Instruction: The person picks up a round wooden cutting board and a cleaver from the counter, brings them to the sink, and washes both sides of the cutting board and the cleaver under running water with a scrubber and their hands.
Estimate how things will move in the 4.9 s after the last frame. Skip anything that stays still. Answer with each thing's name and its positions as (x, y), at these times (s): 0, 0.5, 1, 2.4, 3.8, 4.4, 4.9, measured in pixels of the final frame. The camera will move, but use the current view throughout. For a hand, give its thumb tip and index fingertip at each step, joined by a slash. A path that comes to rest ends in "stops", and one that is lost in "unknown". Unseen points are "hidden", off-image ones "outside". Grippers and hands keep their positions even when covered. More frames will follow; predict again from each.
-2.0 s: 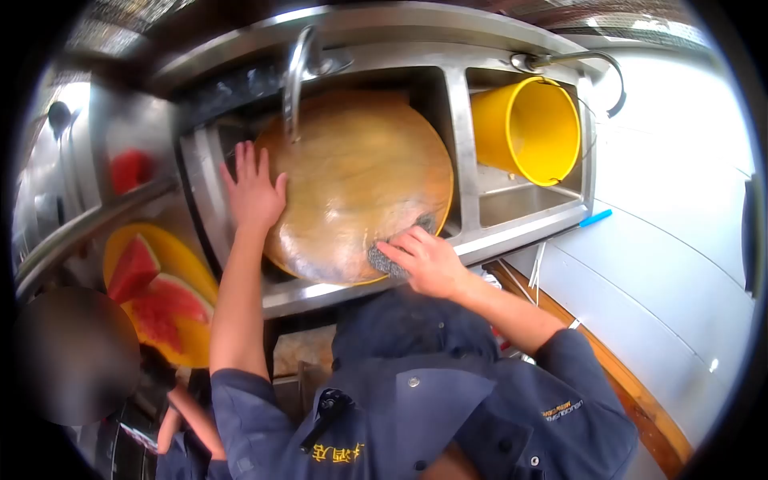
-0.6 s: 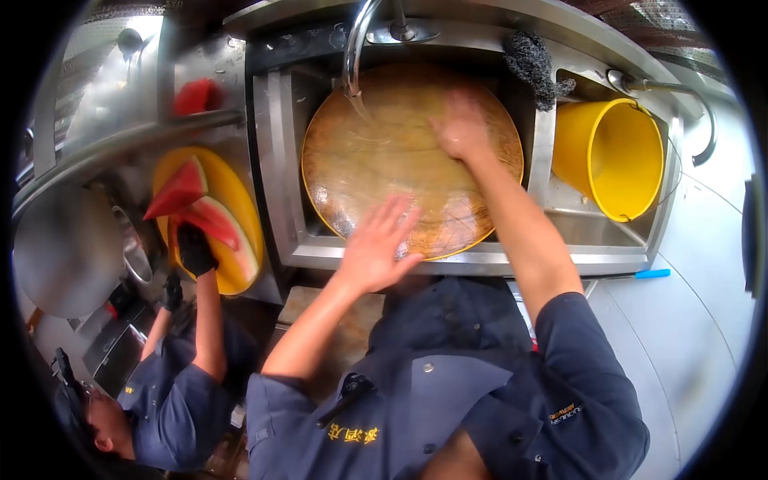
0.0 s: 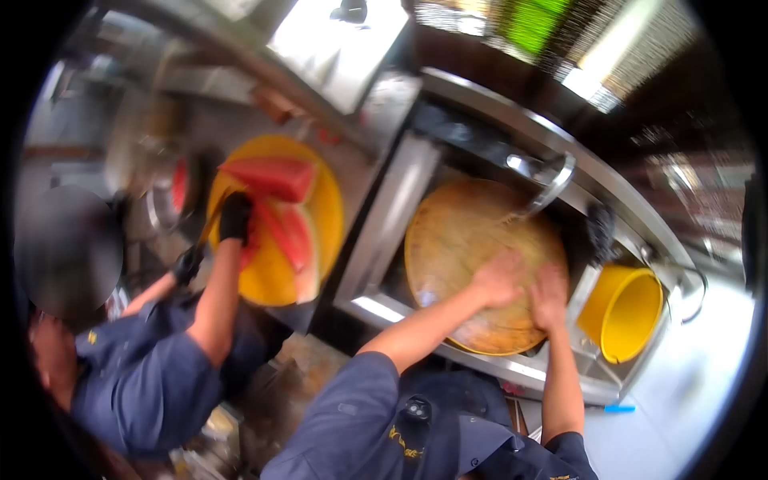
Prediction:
round wooden cutting board with yellow rim: (485, 266) (470, 292) (461, 283) (463, 291) (447, 291) (465, 289) (465, 288)
left hand: (520, 292)/(523, 263) (409, 310)/(393, 275) (373, 286)/(374, 258) (388, 290)/(380, 258) (388, 289)/(378, 256) (387, 290)/(381, 258) (381, 291)/(375, 258)
right hand: (531, 291)/(543, 268) (416, 265)/(416, 233) (456, 220)/(477, 207) (432, 234)/(443, 210) (399, 268)/(408, 236) (431, 224)/(440, 202) (512, 265)/(525, 243)

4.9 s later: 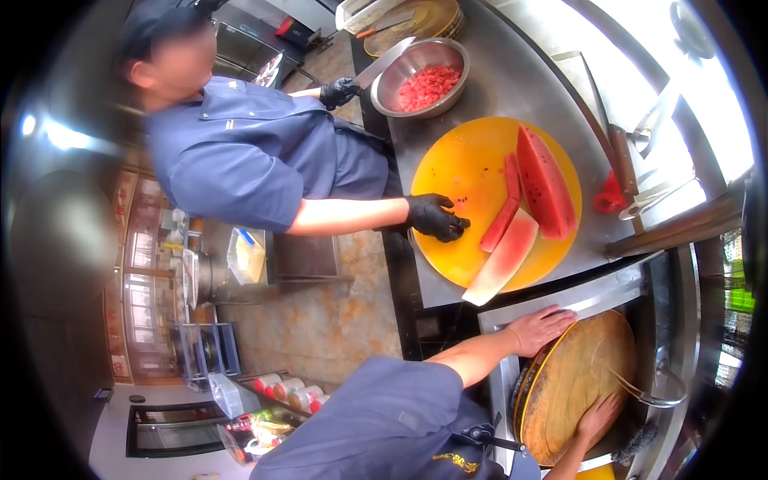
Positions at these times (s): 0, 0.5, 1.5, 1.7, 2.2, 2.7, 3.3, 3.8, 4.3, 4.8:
round wooden cutting board with yellow rim: (578, 386) (579, 391) (582, 392) (580, 389) (584, 379) (596, 386) (591, 379) (586, 391) (576, 395) (573, 392)
left hand: (552, 344)/(573, 321) (551, 348)/(573, 325) (554, 347)/(576, 323) (553, 347)/(575, 323) (557, 338)/(574, 313) (577, 337)/(593, 326) (572, 337)/(587, 319) (562, 347)/(582, 325) (552, 352)/(572, 329) (555, 332)/(563, 329)
right hand: (600, 397)/(617, 392) (550, 407)/(571, 390) (551, 407)/(573, 388) (564, 424)/(585, 413) (553, 409)/(573, 410) (549, 457)/(568, 444) (537, 442)/(562, 427) (522, 449)/(541, 430) (616, 367)/(618, 359) (578, 383)/(585, 372)

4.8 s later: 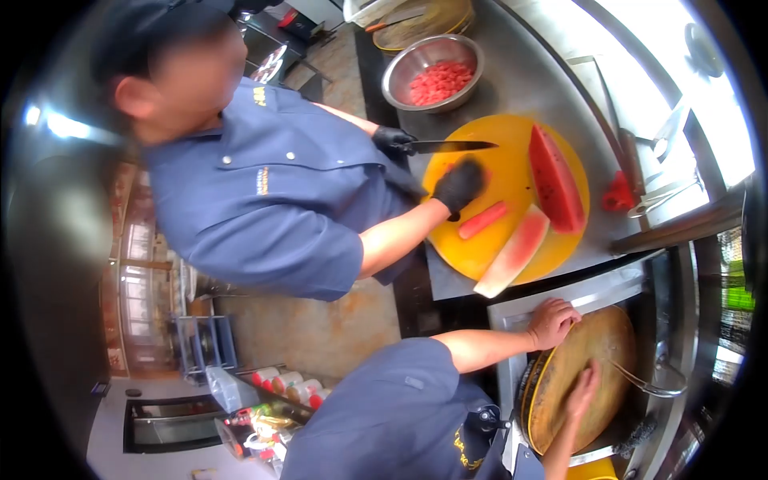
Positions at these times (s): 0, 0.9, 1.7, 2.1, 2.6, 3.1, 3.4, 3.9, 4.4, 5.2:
round wooden cutting board with yellow rim: (583, 379) (585, 368) (590, 359) (584, 372) (582, 370) (582, 379) (579, 391) (560, 416) (511, 436) (490, 462)
left hand: (568, 321)/(575, 318) (577, 349)/(597, 331) (545, 394)/(569, 393) (564, 361)/(570, 323) (579, 334)/(572, 326) (579, 336)/(572, 342) (571, 357)/(563, 363) (539, 403)/(535, 400) (460, 411)/(469, 405) (478, 434)/(475, 405)
right hand: (587, 371)/(593, 361) (603, 335)/(615, 332) (608, 389)/(613, 384) (621, 391)/(625, 397) (622, 393)/(616, 392) (627, 394)/(618, 395) (624, 403)/(614, 408) (613, 423)/(603, 424) (566, 476)/(567, 469) outside

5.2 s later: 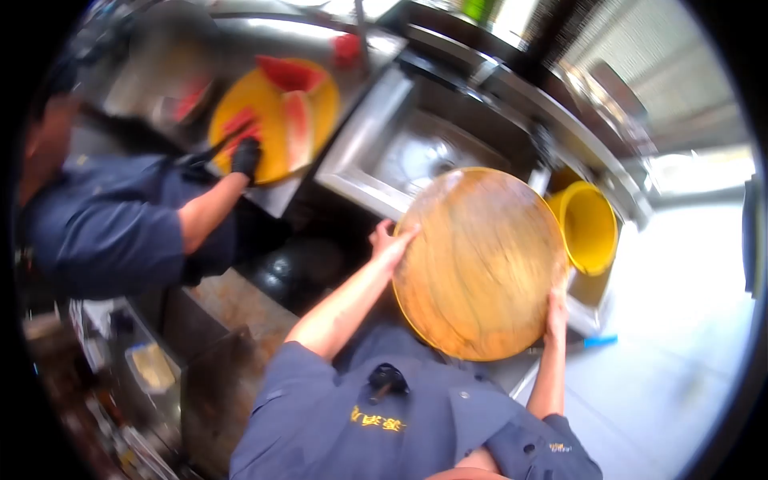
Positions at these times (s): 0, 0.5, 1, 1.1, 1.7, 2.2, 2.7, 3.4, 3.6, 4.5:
round wooden cutting board with yellow rim: (480, 264) (518, 253) (531, 253) (531, 253) (531, 253) hidden hidden hidden hidden hidden
left hand: (417, 228)/(387, 223) (461, 227)/(451, 208) (353, 376)/(349, 381) (351, 406)/(347, 407) (250, 394)/(254, 393) (203, 384)/(206, 382) (119, 286)/(121, 288) (94, 244)/(96, 241) (85, 210)/(88, 205) (77, 143)/(79, 145)
right hand: (552, 292)/(551, 290) (554, 307)/(583, 297) (569, 228)/(566, 209) (527, 241)/(514, 218) (245, 337)/(242, 323) (192, 267)/(199, 259) (122, 196)/(128, 187) (114, 207)/(117, 209) (101, 172)/(105, 171) (83, 88)/(85, 86)

